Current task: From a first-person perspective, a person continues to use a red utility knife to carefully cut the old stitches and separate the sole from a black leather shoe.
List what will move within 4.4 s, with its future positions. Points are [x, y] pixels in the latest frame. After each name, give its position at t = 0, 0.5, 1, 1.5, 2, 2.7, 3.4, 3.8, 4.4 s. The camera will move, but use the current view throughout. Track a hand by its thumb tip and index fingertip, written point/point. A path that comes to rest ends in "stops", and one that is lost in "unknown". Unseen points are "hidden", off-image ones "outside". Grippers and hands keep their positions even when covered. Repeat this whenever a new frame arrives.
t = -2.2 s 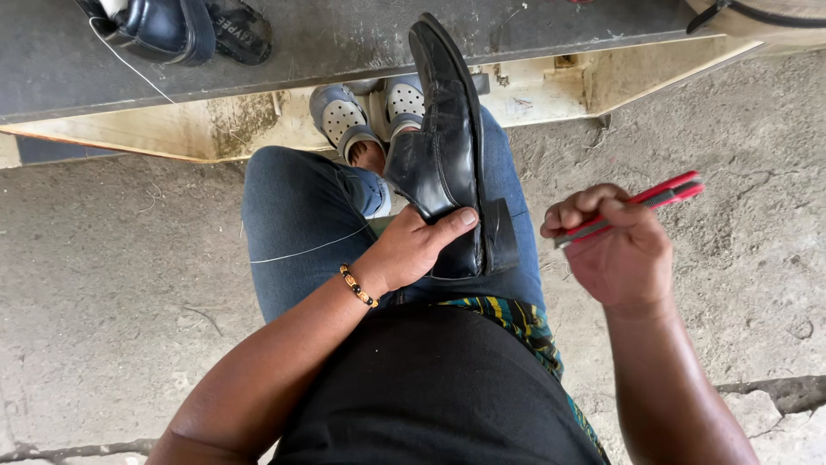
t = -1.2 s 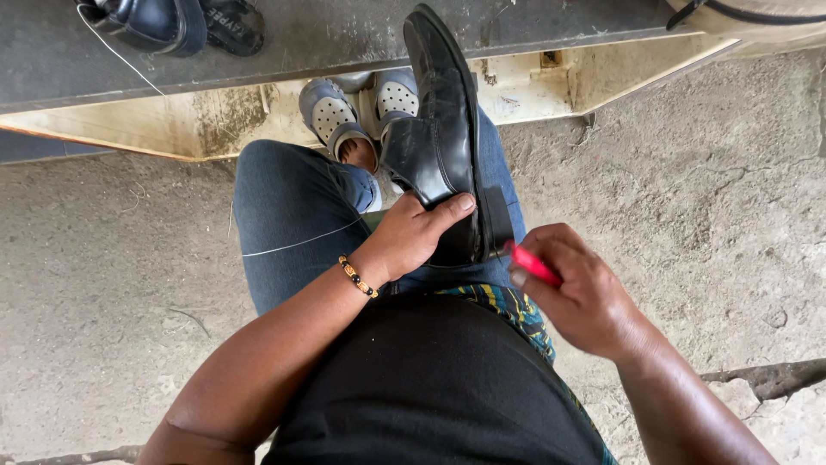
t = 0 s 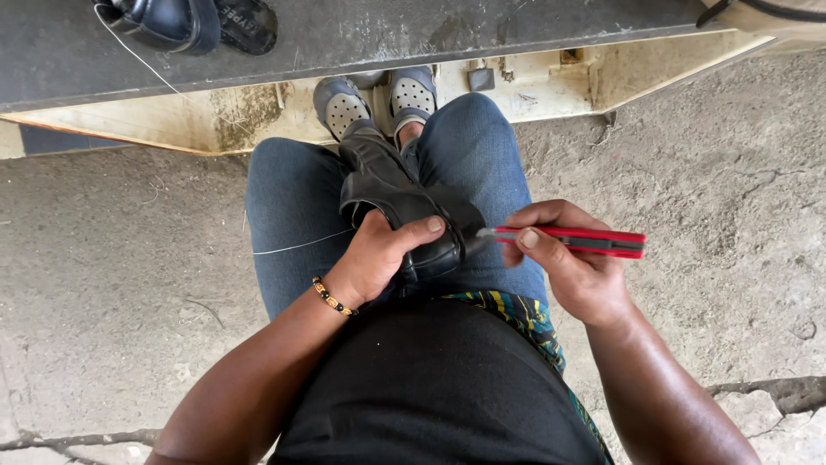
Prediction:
black leather shoe: [403, 196] [401, 195] [401, 196] [404, 197] [403, 198] [402, 197] [401, 196] [405, 198] [368, 243]
red utility knife: [568, 240] [540, 241] [539, 241] [546, 259] [544, 272] [542, 282] [538, 287] [538, 292] [627, 251]
left hand: [441, 224]/[441, 208] [451, 239]/[450, 212] [452, 238]/[453, 216] [455, 233]/[456, 222] [454, 233]/[454, 224] [448, 233]/[447, 223] [448, 230]/[447, 219] [447, 218]/[445, 206] [396, 205]/[364, 236]
right hand: [517, 235]/[510, 218] [496, 225]/[490, 208] [496, 221]/[487, 209] [505, 237]/[499, 223] [507, 251]/[504, 235] [509, 264]/[505, 247] [505, 270]/[504, 255] [493, 276]/[493, 264] [590, 238]/[574, 215]

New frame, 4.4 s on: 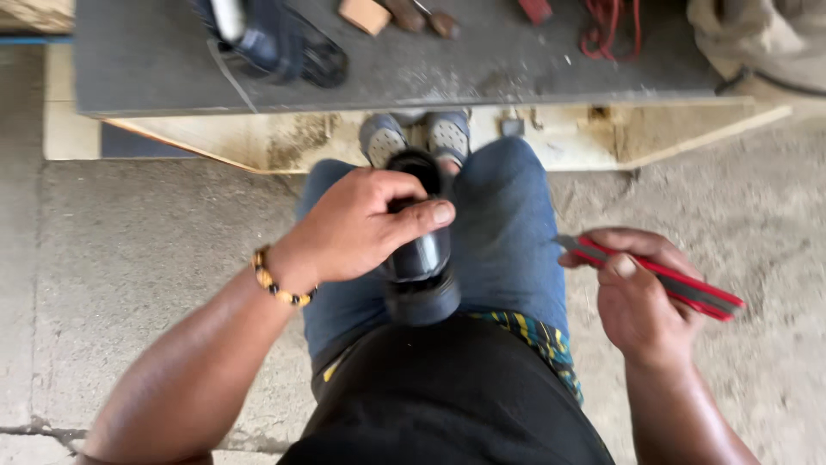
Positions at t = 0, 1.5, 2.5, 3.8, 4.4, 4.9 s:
black leather shoe: [419, 245] [391, 233] [393, 230] [390, 226] [387, 224] [382, 223]
red utility knife: [652, 276] [500, 244] [489, 261] [472, 279] [469, 280] [521, 255]
left hand: [449, 214]/[415, 240] [400, 128]/[437, 166] [392, 123]/[431, 161] [385, 121]/[423, 157] [386, 122]/[420, 146] [375, 123]/[414, 144]
right hand: [618, 263]/[604, 241] [439, 231]/[434, 215] [437, 247]/[434, 228] [430, 264]/[430, 247] [427, 261]/[419, 243] [479, 245]/[474, 227]

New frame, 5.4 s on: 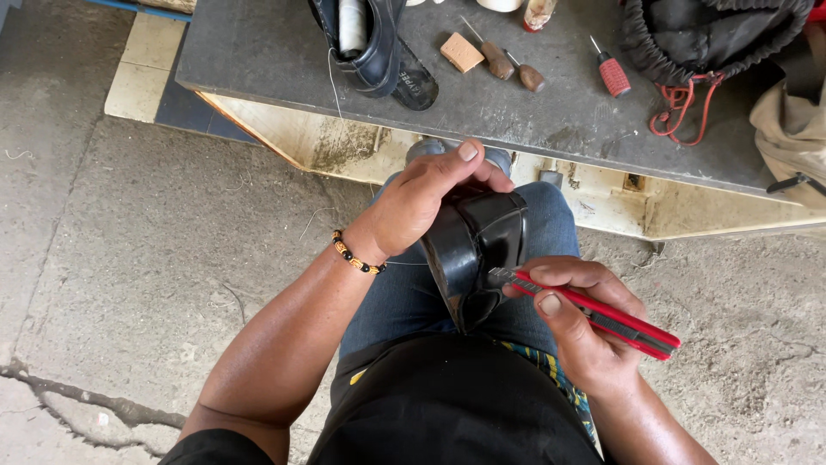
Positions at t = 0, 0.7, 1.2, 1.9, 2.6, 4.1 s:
black leather shoe: [475, 249] [473, 255] [469, 251] [461, 246] [446, 228] [488, 244]
red utility knife: [594, 311] [575, 305] [560, 314] [538, 324] [556, 288] [604, 333]
left hand: [476, 145]/[512, 197] [487, 160]/[514, 203] [477, 154]/[506, 198] [460, 141]/[491, 186] [375, 202]/[389, 161] [519, 322]/[523, 270]
right hand: [546, 295]/[540, 281] [521, 281]/[518, 265] [511, 291]/[510, 280] [493, 303]/[491, 291] [543, 282]/[521, 266] [562, 302]/[564, 291]

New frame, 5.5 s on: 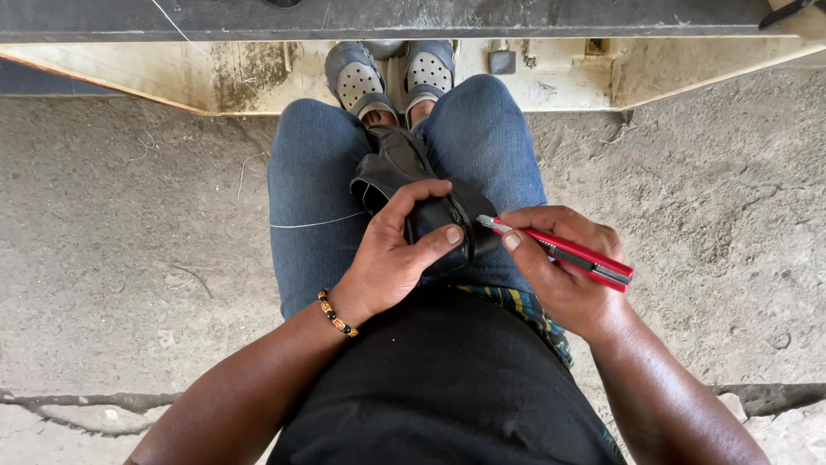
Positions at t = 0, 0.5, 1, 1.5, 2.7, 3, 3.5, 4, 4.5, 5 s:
black leather shoe: [413, 181] [418, 185] [417, 185] [416, 184] [373, 243] [327, 213] [253, 288] [389, 277] stops
red utility knife: [560, 252] [553, 276] [553, 289] [549, 295] [591, 254] [515, 228] [523, 263] [558, 307] [550, 327] [540, 335]
left hand: [457, 230]/[448, 184] [458, 230]/[448, 190] [457, 230]/[447, 191] [454, 229]/[446, 191] [404, 182]/[430, 176] [301, 127]/[310, 115] [130, 287]/[238, 162] [360, 230]/[433, 185] stops
right hand: [515, 227]/[512, 216] [512, 250]/[514, 235] [507, 264]/[511, 250] [506, 270]/[510, 257] [565, 249]/[545, 228] [498, 223]/[475, 209] [481, 266]/[455, 236] [467, 287]/[458, 258] [457, 305]/[444, 277] [441, 302]/[430, 286]

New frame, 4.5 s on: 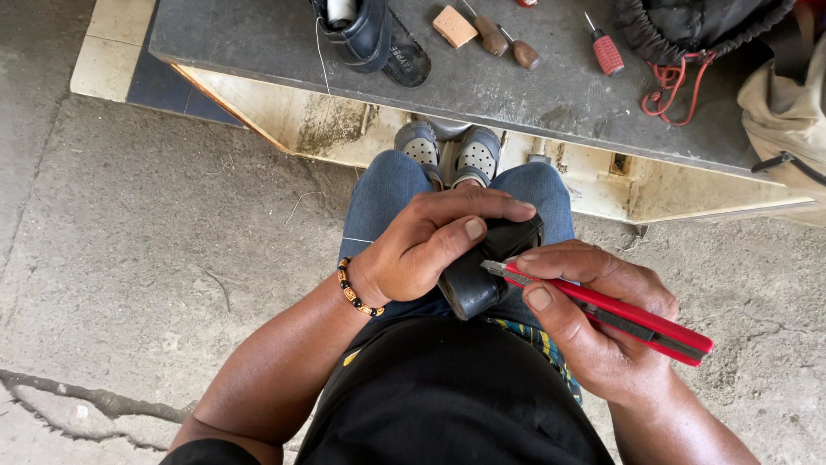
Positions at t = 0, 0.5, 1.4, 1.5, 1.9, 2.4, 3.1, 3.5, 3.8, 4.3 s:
black leather shoe: [485, 265] [485, 263] [472, 253] [469, 250] [476, 259] [476, 259] [471, 255] [469, 252] [457, 232] [451, 231]
red utility knife: [603, 310] [597, 310] [595, 324] [588, 327] [592, 297] [587, 299] [579, 317] [575, 321] [588, 281] [555, 270]
left hand: [479, 222]/[525, 210] [479, 220]/[526, 208] [464, 200]/[505, 193] [458, 199]/[497, 189] [469, 209]/[515, 201] [469, 210]/[515, 201] [467, 201]/[509, 196] [466, 195]/[507, 191] [444, 172]/[479, 166] [442, 183]/[475, 165]
right hand: [534, 287]/[526, 268] [526, 281]/[518, 269] [521, 302]/[512, 291] [523, 307]/[514, 291] [527, 277]/[518, 259] [520, 276]/[513, 260] [520, 291]/[518, 281] [520, 297]/[517, 282] [537, 258]/[533, 245] [498, 252]/[495, 238]

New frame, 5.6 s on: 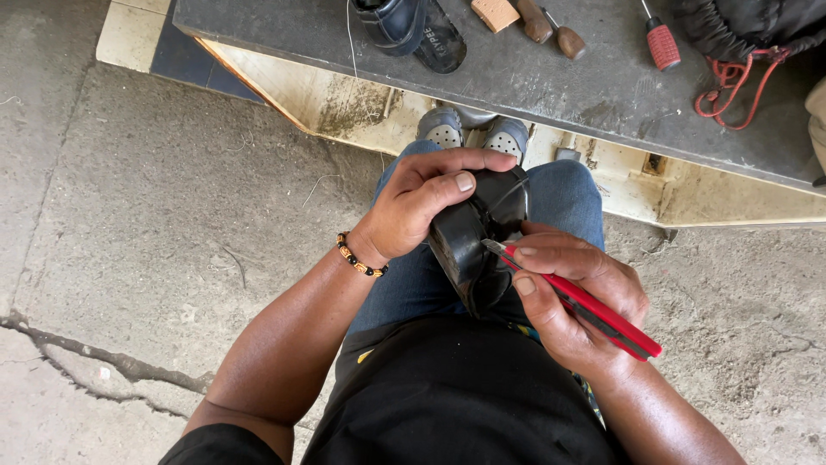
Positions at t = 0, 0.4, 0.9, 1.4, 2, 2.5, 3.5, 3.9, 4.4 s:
black leather shoe: [476, 230] [473, 226] [471, 224] [475, 230] [465, 240] [551, 252] [574, 257] stops
red utility knife: [576, 300] [568, 297] [579, 294] [593, 269] [588, 278] [652, 339] [662, 307] [659, 307] [659, 324]
left hand: [472, 180]/[507, 164] [471, 174]/[503, 159] [466, 171]/[501, 156] [466, 237]/[485, 163] [434, 271]/[477, 175] [544, 215]/[577, 190] [573, 203]/[596, 202] [575, 206]/[595, 203] [567, 202]/[589, 199]
right hand: [524, 277]/[523, 262] [519, 273]/[519, 263] [528, 277]/[532, 267] [568, 260]/[551, 238] [560, 274]/[543, 250] [621, 336]/[599, 309] [607, 268]/[606, 254] [605, 268]/[605, 254] [607, 286]/[606, 271]

